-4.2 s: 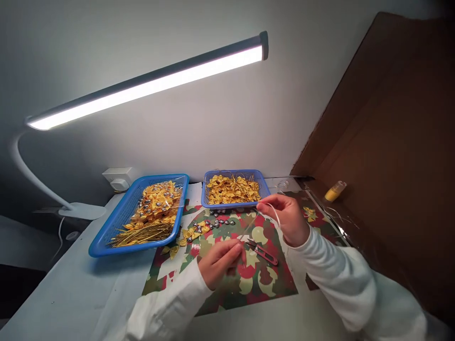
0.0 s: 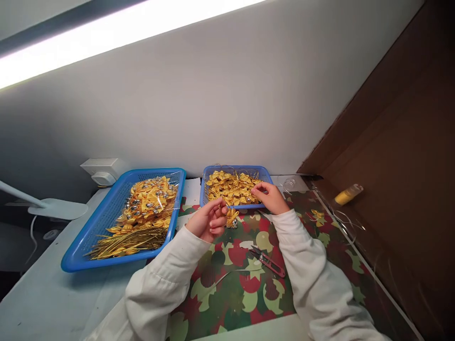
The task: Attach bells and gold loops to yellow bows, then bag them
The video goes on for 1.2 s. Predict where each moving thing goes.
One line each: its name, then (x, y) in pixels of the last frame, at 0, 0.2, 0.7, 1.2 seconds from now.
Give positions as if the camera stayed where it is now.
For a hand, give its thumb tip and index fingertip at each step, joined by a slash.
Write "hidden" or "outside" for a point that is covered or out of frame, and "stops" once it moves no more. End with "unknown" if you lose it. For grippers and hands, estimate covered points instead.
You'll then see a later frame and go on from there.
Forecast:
yellow bow with gold loop: (232, 217) (225, 213) (215, 208) (205, 204)
left hand: (226, 198)/(223, 207) (227, 201)/(228, 203) (233, 202)/(234, 203) (204, 191)/(205, 190)
right hand: (252, 189)/(252, 193) (253, 187)/(254, 190) (235, 210)/(234, 210) (241, 202)/(250, 205)

